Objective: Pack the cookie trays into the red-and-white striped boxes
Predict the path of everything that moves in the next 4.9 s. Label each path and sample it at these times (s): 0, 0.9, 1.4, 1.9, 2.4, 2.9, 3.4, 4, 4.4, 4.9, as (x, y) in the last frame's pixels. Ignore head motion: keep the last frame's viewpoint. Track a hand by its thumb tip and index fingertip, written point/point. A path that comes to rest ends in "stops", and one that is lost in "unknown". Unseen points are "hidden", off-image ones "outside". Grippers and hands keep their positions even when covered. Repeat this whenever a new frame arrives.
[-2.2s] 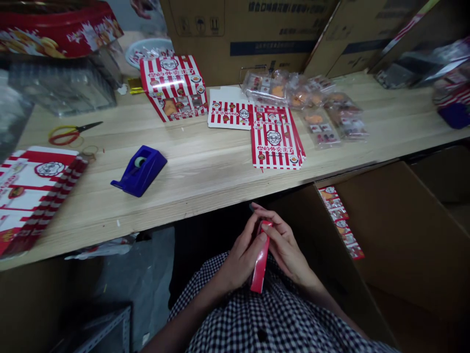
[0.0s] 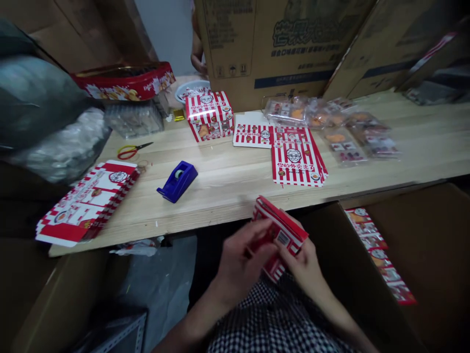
red-and-white striped box: (278, 238) (254, 261) (257, 262) (254, 265) (251, 261) (251, 265) (243, 249) (233, 253) (230, 254) (244, 248)
left hand: (274, 245)/(270, 217) (240, 232)/(244, 224) (204, 208)/(203, 196) (171, 186)/(167, 188) (166, 193)/(165, 201) (165, 197)/(164, 203) (195, 222)/(199, 226) (219, 236)/(223, 242) (218, 237)/(224, 245) (228, 229)/(233, 237)
right hand: (278, 243)/(283, 217) (261, 235)/(252, 227) (259, 230)/(253, 228) (257, 235)/(248, 232) (253, 235)/(246, 232) (250, 236)/(243, 233) (252, 244)/(236, 238) (238, 245)/(222, 244) (234, 246)/(216, 241) (246, 236)/(225, 229)

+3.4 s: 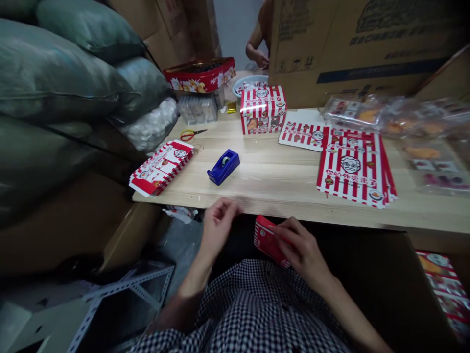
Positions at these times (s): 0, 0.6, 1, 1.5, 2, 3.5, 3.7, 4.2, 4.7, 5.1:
red-and-white striped box: (272, 241) (259, 242) (256, 242) (270, 242) (271, 241) (276, 245) (269, 242) (271, 245) (268, 245) (271, 249)
left hand: (233, 203)/(235, 209) (250, 222)/(251, 230) (248, 224)/(252, 233) (258, 220)/(261, 229) (252, 223)/(248, 220) (211, 170)/(209, 172) (216, 168)/(213, 173) (212, 172)/(210, 175) (242, 205)/(244, 206) (270, 223)/(255, 205)
right hand: (281, 240)/(267, 230) (266, 237)/(250, 231) (262, 237)/(246, 227) (275, 232)/(256, 219) (277, 227)/(261, 214) (293, 229)/(291, 221) (288, 229)/(286, 221) (288, 227)/(288, 227) (282, 229)/(282, 230) (278, 229)/(277, 229)

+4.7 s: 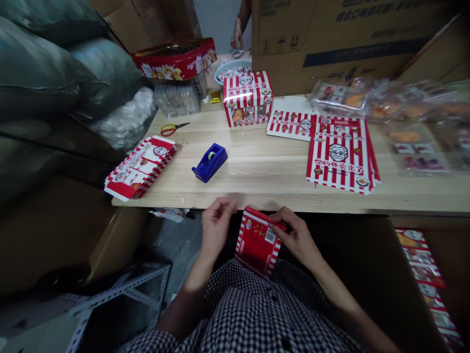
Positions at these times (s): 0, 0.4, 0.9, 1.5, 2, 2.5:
red-and-white striped box: (259, 242) (262, 246) (259, 246) (259, 242) (282, 229) (302, 251)
left hand: (230, 203)/(232, 204) (259, 220)/(244, 201) (257, 217)/(240, 203) (252, 223)/(251, 215) (272, 215)/(268, 204) (298, 225)/(294, 214)
right hand: (273, 224)/(272, 225) (268, 225)/(267, 225) (266, 227)/(256, 219) (270, 224)/(268, 216) (304, 241)/(294, 227) (342, 243)/(334, 233)

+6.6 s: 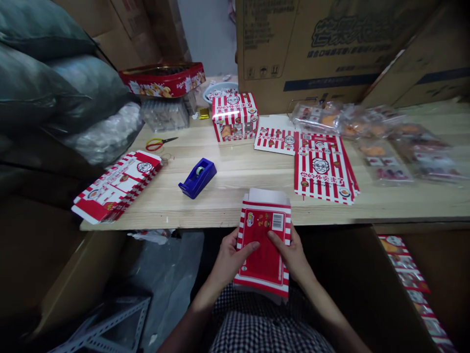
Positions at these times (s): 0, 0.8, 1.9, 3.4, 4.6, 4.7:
red-and-white striped box: (264, 244) (257, 258) (250, 249) (253, 266) (256, 274) (255, 274)
left hand: (257, 243)/(258, 233) (239, 223)/(231, 206) (230, 210)/(236, 211) (233, 226)/(241, 228) (239, 236)/(249, 229) (239, 232)/(249, 229)
right hand: (270, 233)/(274, 216) (278, 232)/(283, 208) (269, 217)/(264, 205) (270, 229)/(266, 224) (273, 236)/(267, 230) (274, 234)/(267, 233)

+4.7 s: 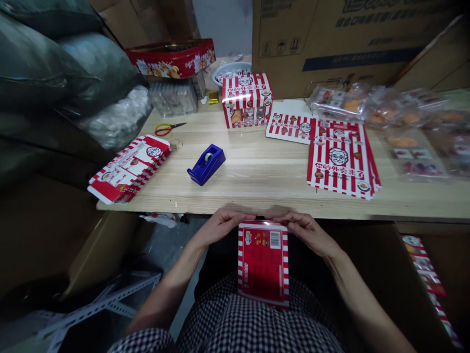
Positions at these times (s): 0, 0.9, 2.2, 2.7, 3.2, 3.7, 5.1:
red-and-white striped box: (263, 262) (266, 259) (269, 267) (270, 261) (274, 262) (276, 263) (264, 251)
left hand: (248, 219)/(257, 217) (257, 221)/(265, 214) (250, 240)/(265, 226) (249, 248)/(269, 237) (251, 253)/(271, 241) (253, 251)/(271, 242) (246, 222)/(256, 216)
right hand: (284, 224)/(277, 223) (279, 216)/(268, 215) (285, 237)/(274, 228) (286, 238)/(279, 227) (299, 249)/(289, 232) (299, 249)/(282, 234) (286, 230)/(281, 221)

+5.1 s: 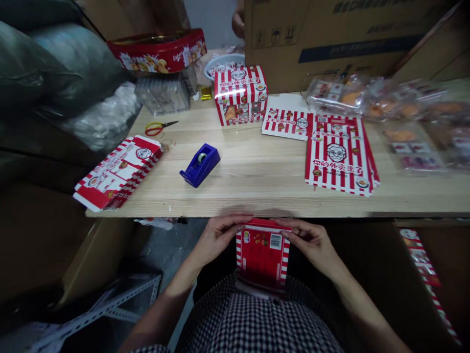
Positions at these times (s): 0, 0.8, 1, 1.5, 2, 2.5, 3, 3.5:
red-and-white striped box: (263, 257) (260, 246) (262, 242) (261, 246) (261, 227) (245, 242) (243, 247) (247, 247)
left hand: (244, 227)/(253, 220) (193, 171)/(187, 168) (192, 168)/(186, 176) (184, 178)/(186, 182) (203, 204)/(207, 207) (232, 234)/(213, 197) (232, 232)/(203, 209) (245, 223)/(250, 212)
right hand: (285, 233)/(280, 224) (277, 222)/(272, 215) (280, 224)/(273, 216) (286, 224)/(282, 211) (290, 231)/(285, 219) (263, 248)/(249, 241) (259, 257)/(245, 252) (279, 220)/(272, 202)

